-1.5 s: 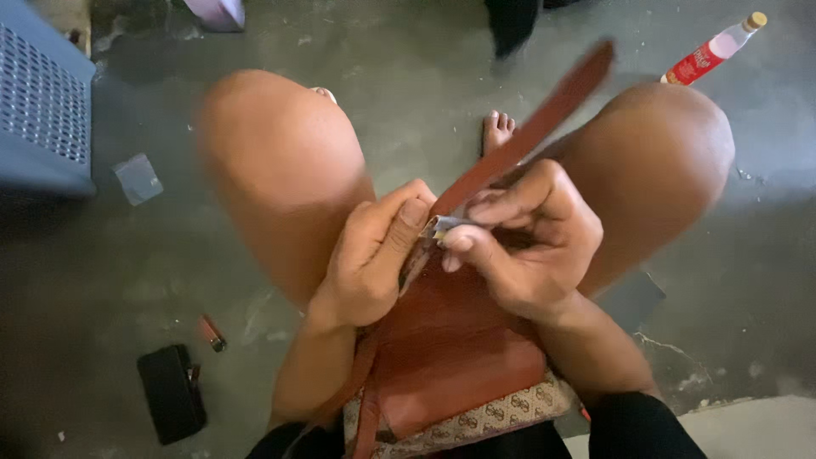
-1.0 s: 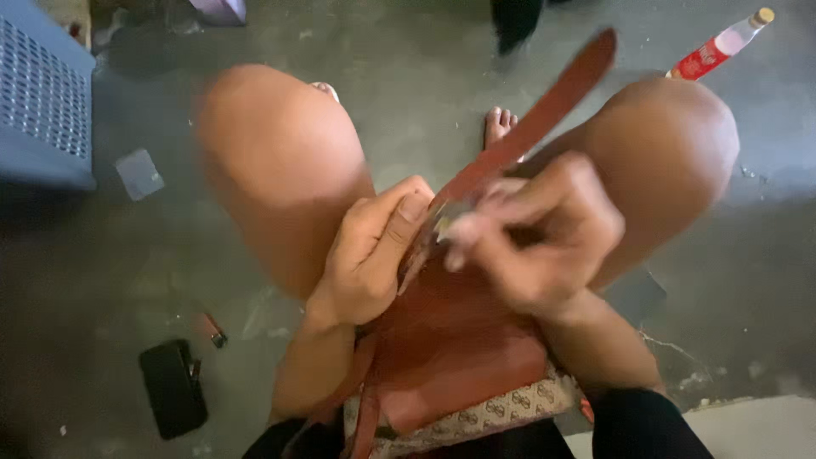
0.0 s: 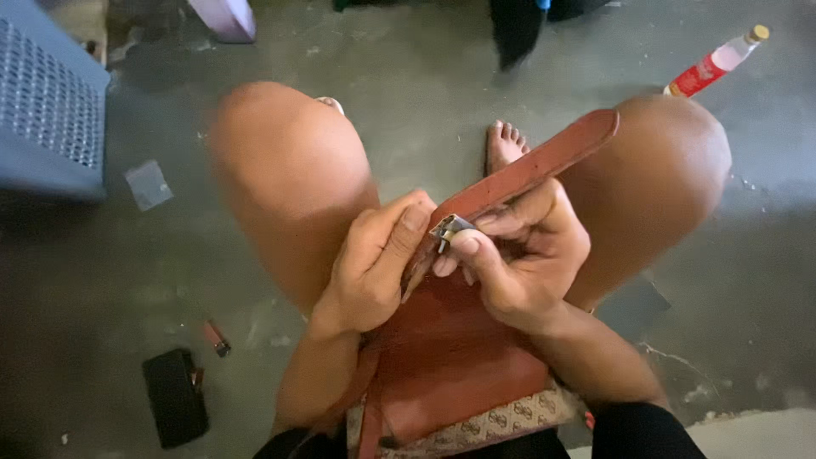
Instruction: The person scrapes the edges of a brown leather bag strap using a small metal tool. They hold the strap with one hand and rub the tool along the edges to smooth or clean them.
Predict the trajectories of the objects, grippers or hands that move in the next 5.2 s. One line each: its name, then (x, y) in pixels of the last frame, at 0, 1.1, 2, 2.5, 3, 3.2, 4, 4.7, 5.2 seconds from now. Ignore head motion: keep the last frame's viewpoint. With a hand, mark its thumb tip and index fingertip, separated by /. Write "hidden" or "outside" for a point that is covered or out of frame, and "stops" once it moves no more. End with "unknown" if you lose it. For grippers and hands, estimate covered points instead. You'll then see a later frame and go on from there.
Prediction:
brown leather bag strap: (446, 212) (447, 220) (448, 226) (452, 218) (454, 215) (453, 217) (443, 225) (439, 229) (387, 221)
small metal scraping tool: (453, 229) (445, 243) (441, 250) (442, 241) (463, 228) (461, 226) (425, 264) (449, 247) (451, 250)
left hand: (422, 208)/(426, 261) (437, 216)/(424, 260) (439, 218)/(432, 261) (435, 207)/(419, 261) (440, 207)/(420, 255) (444, 216)/(426, 255) (432, 212)/(427, 259) (426, 210)/(423, 266) (385, 198)/(390, 247)
right hand: (467, 231)/(499, 233) (452, 247)/(487, 235) (450, 249)/(476, 241) (444, 221)/(466, 246) (474, 210)/(504, 223) (465, 223)/(499, 230) (430, 265)/(461, 255) (462, 252)/(494, 239) (460, 255)/(499, 251)

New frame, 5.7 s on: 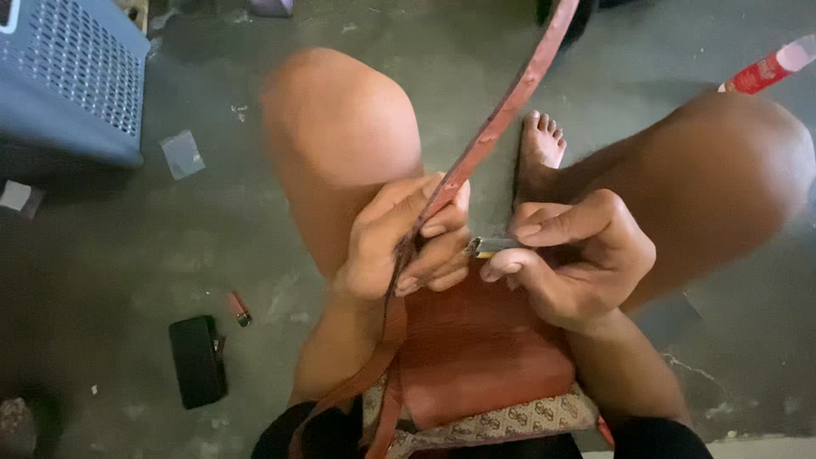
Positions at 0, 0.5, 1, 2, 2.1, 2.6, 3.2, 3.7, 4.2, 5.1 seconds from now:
brown leather bag strap: (431, 210) (434, 209) (431, 208) (469, 240) (469, 241) (466, 202) (477, 214) (462, 196) (474, 216) (473, 203)
small metal scraping tool: (492, 246) (499, 127) (455, 168) (474, 199) (474, 201) (533, 140) (501, 182) (520, 170) (504, 169) (521, 135)
left hand: (435, 179)/(434, 236) (434, 185)/(430, 237) (425, 189)/(428, 239) (460, 232)/(485, 273) (453, 234)/(468, 285) (459, 212)/(513, 199) (483, 241)/(463, 258) (466, 207)/(483, 158) (476, 234)/(499, 213) (464, 218)/(496, 163)
right hand: (500, 252)/(542, 245) (500, 129)/(571, 139) (471, 148)/(514, 161) (484, 194)/(533, 199) (486, 198)/(532, 199) (550, 135)/(590, 157) (492, 186)/(538, 171) (524, 179)/(566, 158) (513, 181)/(545, 170) (531, 147)/(561, 166)

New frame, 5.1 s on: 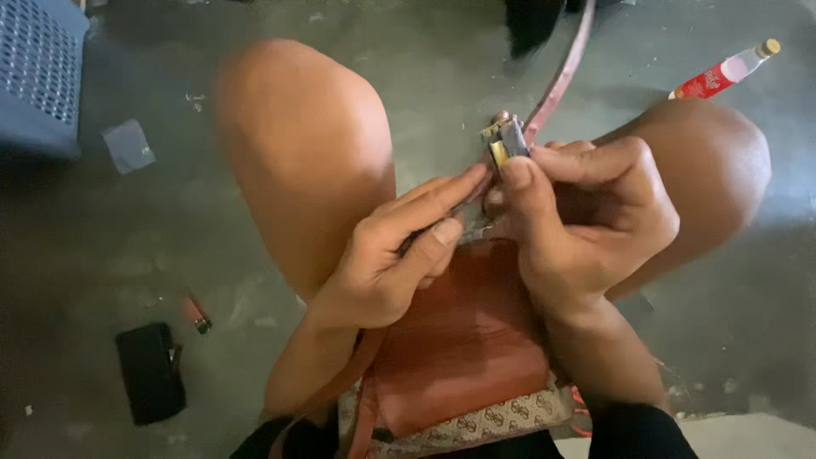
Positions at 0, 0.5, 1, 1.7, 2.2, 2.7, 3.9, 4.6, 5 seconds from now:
small metal scraping tool: (505, 142) (470, 174) (461, 184) (490, 153) (590, 156) (510, 168) (490, 177) (444, 247) (458, 199)
left hand: (447, 225)/(478, 169) (442, 217)/(453, 238) (444, 223)/(478, 202) (448, 224)/(474, 167) (452, 223)/(486, 159) (456, 242)/(485, 160) (439, 216)/(442, 233) (437, 195)/(435, 232) (435, 190)/(437, 223)
right hand: (515, 154)/(545, 173) (487, 183)/(519, 204) (469, 196)/(504, 205) (524, 151)/(524, 174) (614, 173)/(624, 193) (530, 182)/(557, 192) (495, 189)/(505, 186) (454, 267)/(452, 279) (462, 220)/(492, 250)

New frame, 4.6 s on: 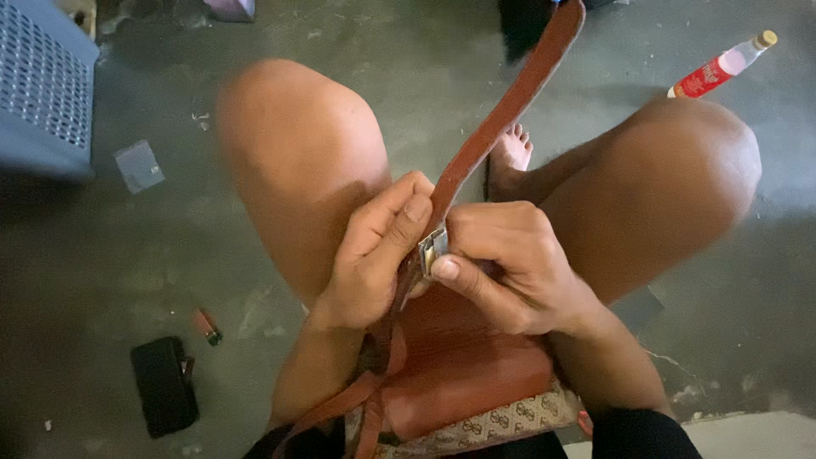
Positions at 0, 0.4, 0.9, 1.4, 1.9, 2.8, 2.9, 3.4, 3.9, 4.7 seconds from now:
brown leather bag strap: (436, 214) (431, 218) (429, 228) (426, 222) (424, 209) (422, 213) (419, 220) (423, 226) (418, 225) (418, 215)
small metal scraping tool: (433, 250) (446, 202) (454, 182) (451, 199) (426, 225) (416, 240) (437, 202) (453, 180) (444, 195) (422, 229)
left hand: (426, 200)/(426, 236) (424, 195)/(429, 226) (423, 198)/(419, 232) (419, 200)/(420, 237) (415, 192)/(418, 234) (410, 204)/(415, 236) (412, 202)/(416, 236) (413, 204)/(411, 239) (403, 206)/(408, 241) (408, 208)/(416, 243)
right hand: (441, 269)/(444, 281) (449, 222)/(483, 251) (459, 198)/(508, 244) (453, 220)/(484, 252) (424, 247)/(429, 281) (415, 268)/(447, 281) (438, 224)/(472, 254) (455, 204)/(491, 245) (441, 216)/(490, 249) (422, 240)/(449, 272)

